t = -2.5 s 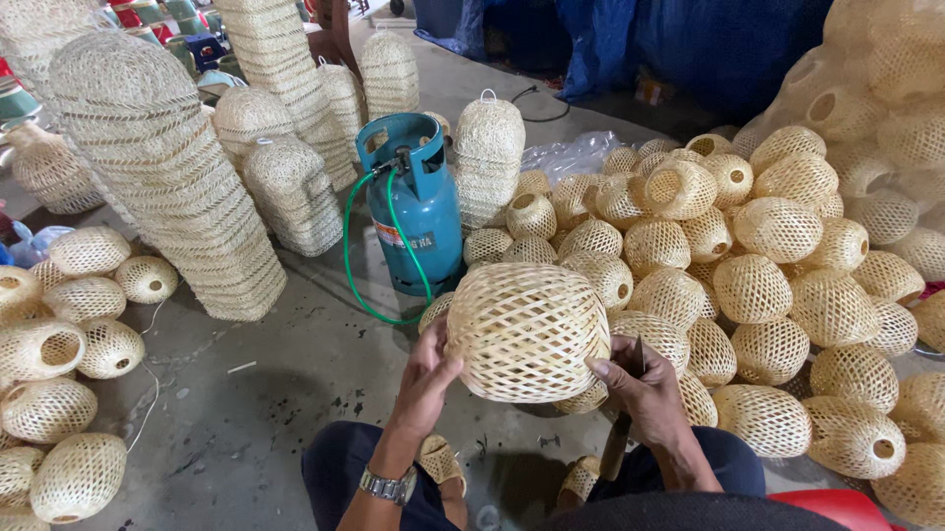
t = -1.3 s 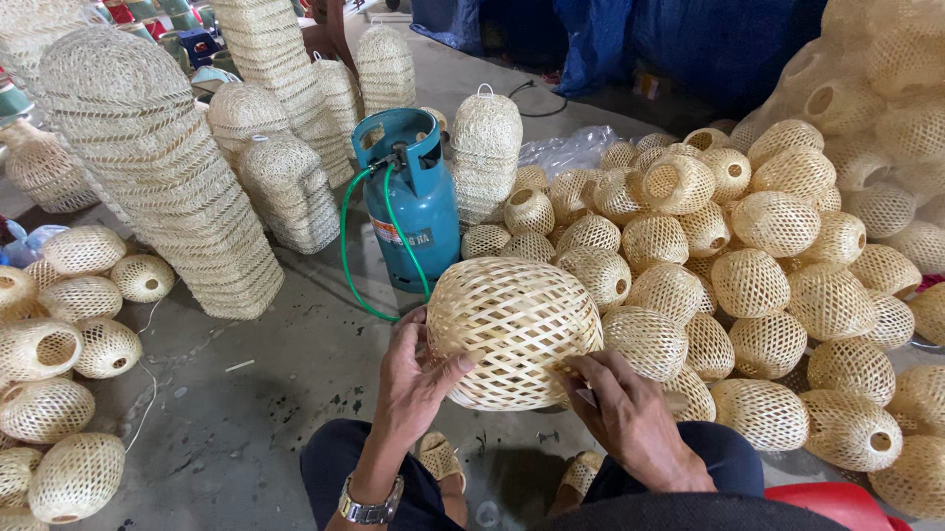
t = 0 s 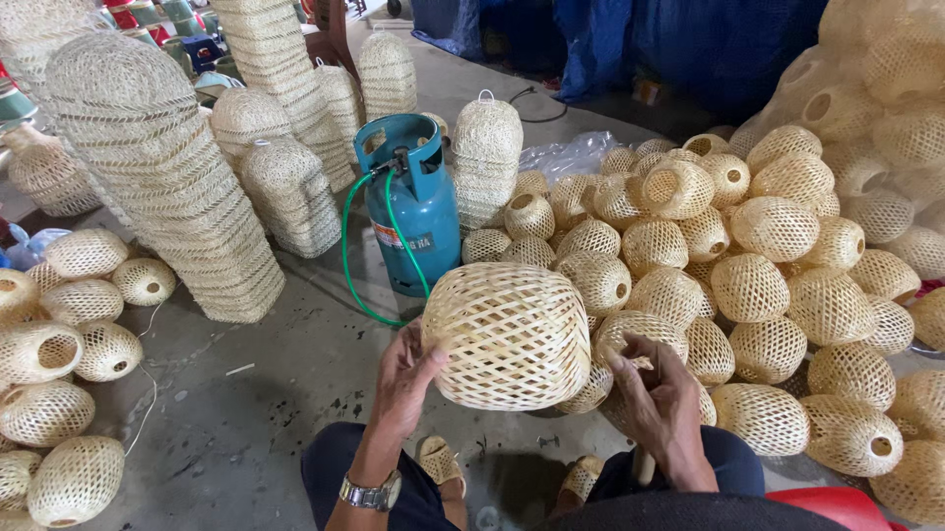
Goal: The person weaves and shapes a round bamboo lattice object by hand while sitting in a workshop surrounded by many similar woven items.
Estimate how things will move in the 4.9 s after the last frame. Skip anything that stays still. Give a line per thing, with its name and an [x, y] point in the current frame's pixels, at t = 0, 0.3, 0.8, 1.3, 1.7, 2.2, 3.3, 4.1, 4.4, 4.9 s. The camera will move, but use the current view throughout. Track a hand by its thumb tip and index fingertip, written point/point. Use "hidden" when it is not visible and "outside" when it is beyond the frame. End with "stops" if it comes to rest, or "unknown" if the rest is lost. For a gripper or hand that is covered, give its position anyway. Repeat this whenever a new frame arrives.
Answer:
knife with wooden handle: [645, 442] [623, 427] [616, 419] hidden hidden hidden [641, 435] [634, 399] [626, 392] [600, 400]
left hand: [440, 352]/[441, 319] [445, 355]/[441, 315] [439, 349]/[437, 314] [458, 352]/[434, 311] [464, 356]/[444, 323] [467, 363]/[446, 325] [444, 362]/[424, 308] [462, 360]/[437, 313] [461, 364]/[438, 310] [470, 364]/[445, 312]
right hand: [617, 362]/[624, 343] [586, 376]/[587, 342] [580, 370]/[578, 340] [574, 367]/[574, 355] [552, 385]/[556, 359] [567, 376]/[566, 362] [608, 355]/[619, 336] [566, 377]/[571, 346] [568, 389]/[567, 349] [547, 387]/[548, 364]

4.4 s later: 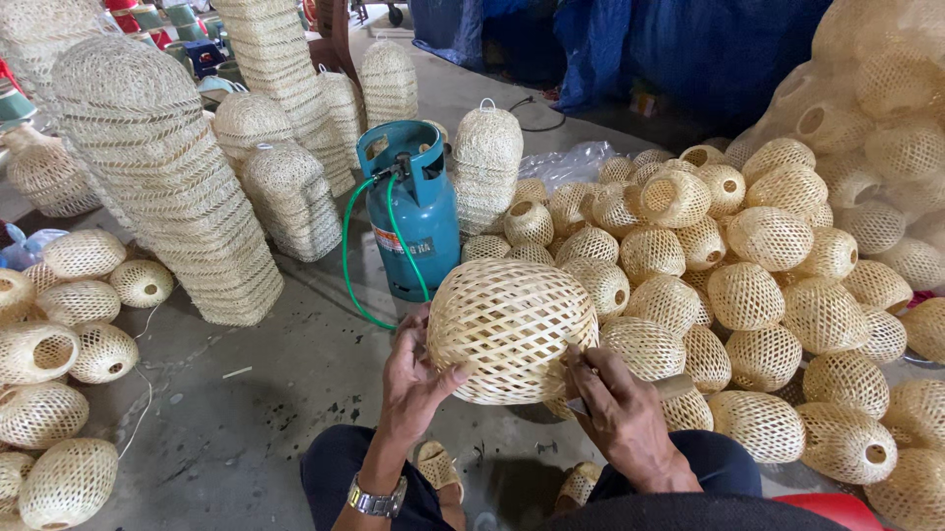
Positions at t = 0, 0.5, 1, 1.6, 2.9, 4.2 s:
knife with wooden handle: [628, 395] [602, 403] [609, 411] [617, 419] stops
left hand: [465, 366]/[441, 313] [473, 366]/[449, 315] [469, 370]/[447, 321] [459, 359]/[446, 311] [471, 355]/[460, 313] [453, 356]/[452, 327]
right hand: [569, 392]/[570, 352] [549, 390]/[550, 367] [547, 388]/[548, 369] [582, 380]/[588, 340] [602, 350]/[594, 326] [599, 357]/[591, 326]

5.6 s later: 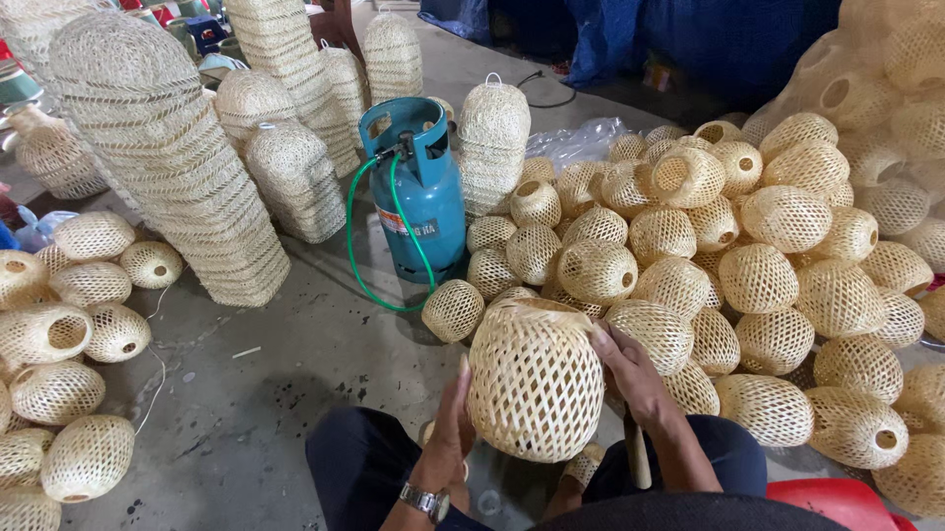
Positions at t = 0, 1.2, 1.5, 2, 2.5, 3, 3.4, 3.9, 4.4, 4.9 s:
woven bamboo lantern shade: [534, 381] [542, 348] [533, 350] [538, 355] [537, 392] [543, 396] [545, 402] [544, 404] stops
knife with wooden handle: [633, 435] [628, 453] [629, 453] [635, 457] [657, 454] hidden hidden hidden hidden hidden
left hand: [456, 367]/[492, 358] [530, 426]/[476, 320] [500, 372]/[468, 310] [527, 429]/[475, 320] [505, 427]/[492, 341] [530, 422]/[494, 325] [529, 413]/[488, 324] [536, 411]/[496, 325] [542, 420]/[498, 326] [520, 415]/[490, 325]
right hand: [598, 333]/[590, 324] [619, 332]/[582, 365] [612, 331]/[604, 319] [624, 349]/[588, 349] [623, 385]/[615, 327] [576, 429]/[599, 331] [574, 423]/[603, 334] [558, 414]/[602, 337] [557, 420]/[598, 339] [584, 417]/[588, 332]

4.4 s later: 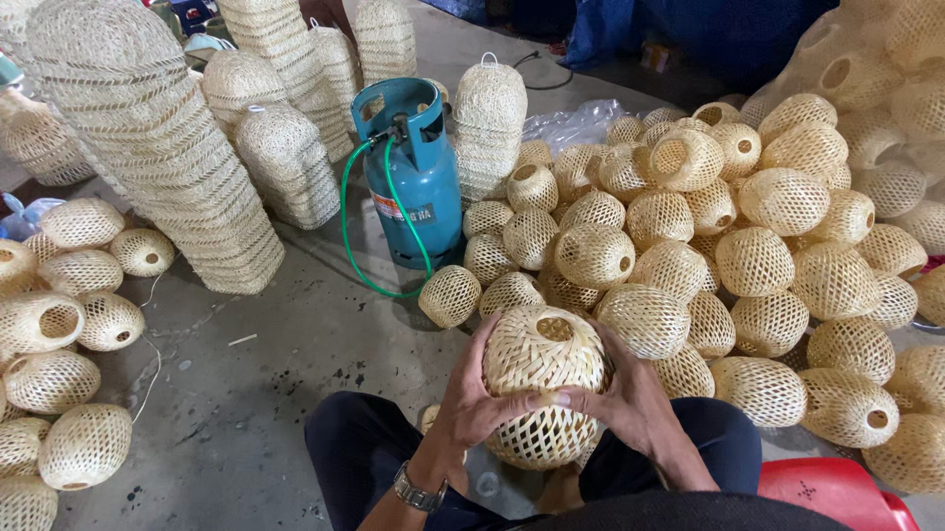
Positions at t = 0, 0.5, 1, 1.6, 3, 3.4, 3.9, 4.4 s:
left hand: [541, 405]/[497, 311] [520, 400]/[489, 311] [516, 398]/[496, 318] [506, 391]/[499, 323] [539, 407]/[499, 304] [527, 388]/[503, 312] [530, 390]/[507, 311] [520, 390]/[507, 315]
right hand: [557, 405]/[598, 324] [584, 402]/[587, 317] [567, 409]/[574, 320] [575, 402]/[576, 337] [578, 390]/[598, 330] [579, 390]/[586, 332] [579, 390]/[582, 328] [571, 391]/[584, 326]

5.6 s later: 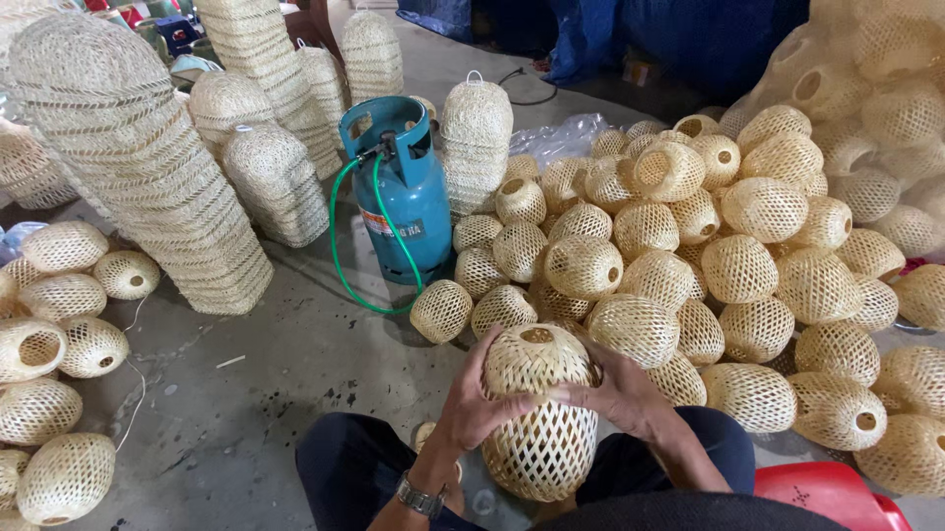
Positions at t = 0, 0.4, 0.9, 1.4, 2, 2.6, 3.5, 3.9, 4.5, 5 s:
left hand: [530, 405]/[498, 323] [524, 412]/[505, 330] [527, 408]/[506, 327] [511, 405]/[500, 324] [524, 415]/[502, 327] [527, 431]/[511, 333] [533, 443]/[518, 335] [537, 443]/[513, 329] [533, 427]/[505, 326] [514, 386]/[499, 322]
right hand: [554, 393]/[580, 329] [562, 401]/[567, 340] [562, 401]/[572, 332] [577, 413]/[580, 323] [566, 404]/[572, 339] [565, 429]/[570, 336] [576, 441]/[556, 327] [576, 441]/[556, 331] [570, 432]/[557, 329] [587, 395]/[568, 326]

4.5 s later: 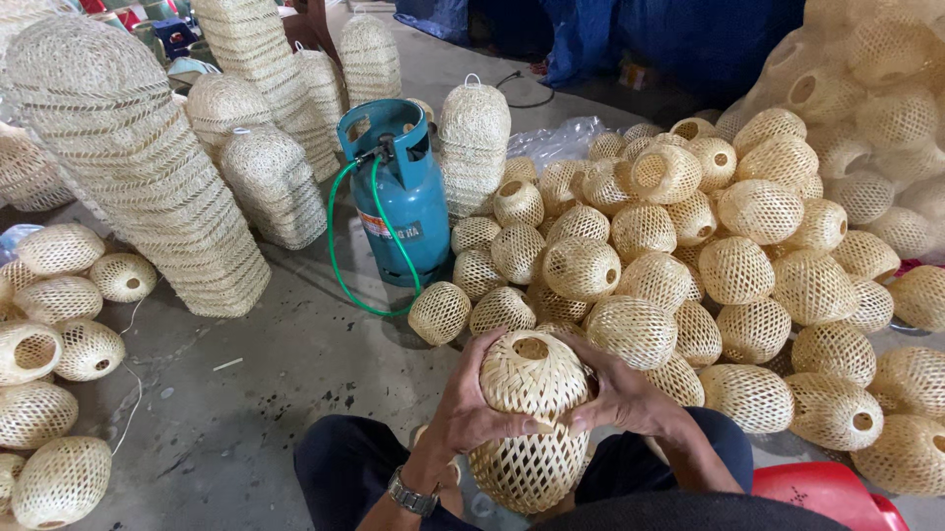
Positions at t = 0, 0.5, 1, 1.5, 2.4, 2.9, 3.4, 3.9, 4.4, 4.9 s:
woven bamboo lantern shade: [530, 420] [532, 416] [532, 402] [541, 405] [531, 406] [529, 403] [534, 398] [531, 413] [525, 405] [507, 378]
knife with wooden handle: hidden [660, 454] [648, 444] [634, 437] [634, 426] [638, 443] [634, 443] [651, 457] [642, 444] [638, 435]
left hand: [532, 429]/[503, 329] [512, 388]/[497, 324] [510, 362]/[493, 312] [500, 362]/[496, 319] [509, 403]/[484, 309] [515, 384]/[484, 319] [501, 371]/[484, 313] [513, 373]/[501, 326] [499, 363]/[485, 317] [474, 351]/[458, 303]
right hand: [568, 434]/[555, 332] [585, 397]/[565, 328] [552, 406]/[558, 318] [582, 396]/[566, 341] [576, 404]/[559, 326] [565, 388]/[560, 328] [571, 381]/[571, 328] [552, 395]/[564, 325] [553, 380]/[557, 322] [623, 319]/[595, 325]

